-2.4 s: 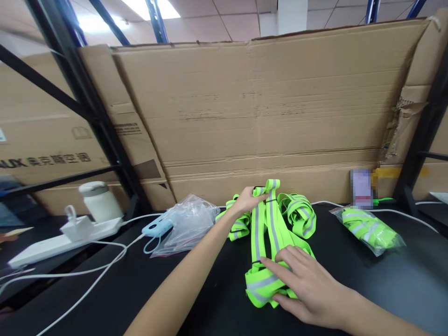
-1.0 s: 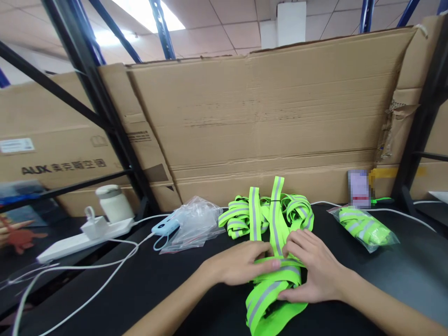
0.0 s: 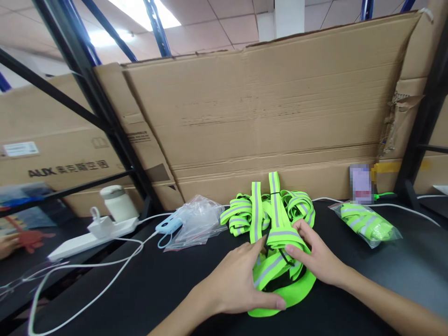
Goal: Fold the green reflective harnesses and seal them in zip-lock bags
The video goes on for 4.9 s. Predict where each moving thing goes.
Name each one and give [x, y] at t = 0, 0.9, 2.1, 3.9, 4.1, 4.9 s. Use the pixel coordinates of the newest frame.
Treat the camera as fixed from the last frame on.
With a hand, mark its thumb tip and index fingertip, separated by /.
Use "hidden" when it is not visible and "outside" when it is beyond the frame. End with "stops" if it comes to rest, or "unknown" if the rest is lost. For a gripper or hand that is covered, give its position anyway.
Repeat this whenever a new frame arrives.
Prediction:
green reflective harness: [279, 252] [266, 250] [273, 248] [285, 254] [288, 256] [283, 274]
left hand: [282, 302]/[271, 244] [232, 237]/[229, 237] [221, 234]/[232, 220] [303, 278]/[302, 275] [305, 302]/[306, 280] [277, 330]/[276, 283]
right hand: [286, 247]/[293, 239] [292, 236]/[289, 213] [322, 208]/[315, 223] [306, 224]/[311, 238] unknown

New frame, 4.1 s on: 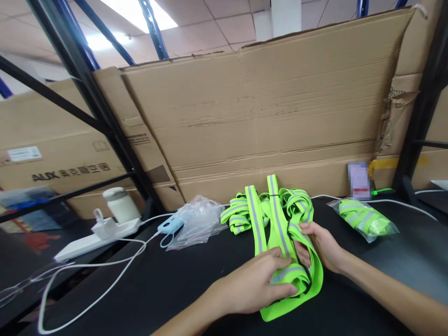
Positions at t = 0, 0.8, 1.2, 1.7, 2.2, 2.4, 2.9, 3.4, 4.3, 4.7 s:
green reflective harness: [286, 252] [282, 269] [279, 271] [281, 270] [279, 270] [276, 270] [274, 265] [275, 260] [273, 260] [274, 257]
left hand: [302, 295]/[304, 274] [276, 323]/[275, 279] [274, 326]/[275, 275] [280, 305]/[282, 286] [267, 275]/[272, 278] [264, 268]/[267, 279] [267, 274]/[267, 274] [264, 264]/[267, 257] [262, 251]/[264, 249] [266, 266]/[266, 255]

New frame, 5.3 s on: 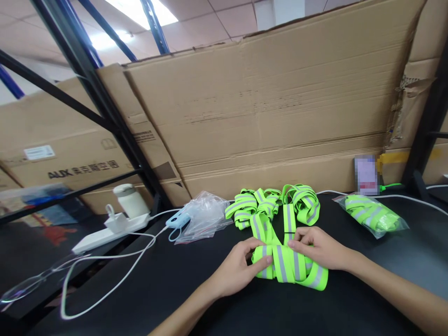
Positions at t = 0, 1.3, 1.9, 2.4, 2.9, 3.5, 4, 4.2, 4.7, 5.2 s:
green reflective harness: [287, 261] [281, 251] [281, 250] [281, 249] [282, 244] [280, 242] [283, 248] [285, 249] [288, 245] [286, 243]
clear zip-lock bag: hidden hidden hidden hidden hidden hidden hidden hidden [208, 209] [205, 184]
left hand: [273, 256]/[272, 256] [274, 265]/[274, 248] [274, 245]/[267, 244] [275, 245]/[271, 244] [278, 238]/[274, 229] [280, 232]/[280, 229] [275, 231]/[276, 235] [274, 235]/[274, 239] [216, 216]/[218, 210] [203, 191]/[207, 192]
right hand: [288, 242]/[312, 257] [291, 246]/[286, 235] [292, 228]/[301, 239] [290, 235]/[295, 229] [292, 235]/[287, 221] [288, 252]/[284, 231] [288, 267]/[275, 226] [281, 262]/[276, 232] [281, 260]/[277, 235] [280, 256]/[269, 241]

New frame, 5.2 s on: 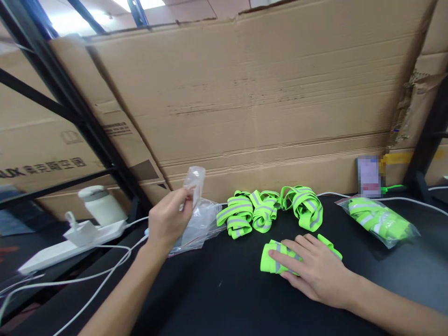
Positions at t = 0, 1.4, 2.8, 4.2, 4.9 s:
green reflective harness: [290, 257] [309, 278] [311, 267] [313, 267] [312, 270]
clear zip-lock bag: [194, 187] [267, 203] [269, 204] [277, 203] [280, 206]
left hand: [191, 196]/[195, 197] [268, 240]/[285, 218] [275, 234]/[279, 232] [277, 246]/[290, 242] [290, 263]/[304, 258]
right hand: [284, 273]/[270, 255] [293, 245]/[279, 224] [296, 229]/[291, 224] [299, 228]/[296, 218] [305, 223]/[303, 217]

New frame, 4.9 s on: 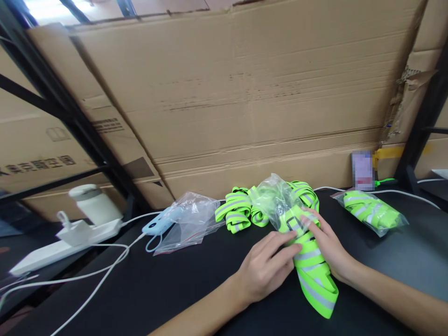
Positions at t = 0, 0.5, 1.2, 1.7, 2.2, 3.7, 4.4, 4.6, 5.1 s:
green reflective harness: [308, 259] [304, 247] [286, 228] [283, 222] [278, 215] [282, 222] [283, 221] [283, 216] [282, 213]
clear zip-lock bag: [277, 200] [285, 198] [274, 206] [274, 206] [274, 207] [282, 225] [284, 224] [283, 220] [283, 217]
left hand: [288, 253]/[301, 247] [319, 296]/[316, 253] [297, 250]/[290, 238] [295, 249]/[279, 228] [280, 232]/[282, 222] [283, 239]/[288, 238] [280, 236]/[283, 241] [277, 230]/[280, 240] [284, 233]/[287, 224]
right hand: [302, 215]/[299, 210] [306, 211]/[307, 210] [293, 227]/[292, 205] [293, 230]/[293, 204] [293, 230]/[291, 215] [289, 238]/[300, 239] [294, 240]/[299, 238] [295, 240]/[293, 231] [297, 233]/[295, 226]

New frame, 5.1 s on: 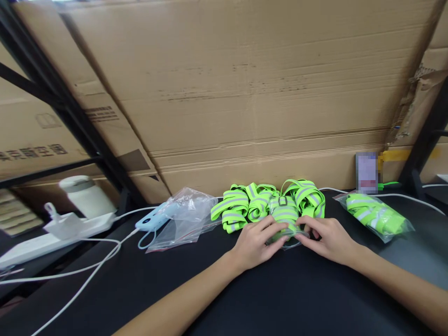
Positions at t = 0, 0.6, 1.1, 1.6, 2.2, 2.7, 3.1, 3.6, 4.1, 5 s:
left hand: [285, 235]/[288, 226] [288, 239]/[293, 237] [277, 240]/[288, 240] [269, 248]/[290, 240] [276, 247]/[280, 251] [270, 247]/[284, 249] [277, 249]/[282, 244] [283, 249]/[280, 244] [284, 241]/[279, 240] [280, 237]/[280, 241]
right hand: [298, 236]/[296, 228] [304, 233]/[304, 238] [305, 243]/[295, 243] [306, 244]/[293, 242] [313, 244]/[303, 249] [309, 241]/[304, 246] [307, 237]/[300, 242] [307, 234]/[306, 239] [307, 226]/[305, 231] [304, 231]/[301, 235]

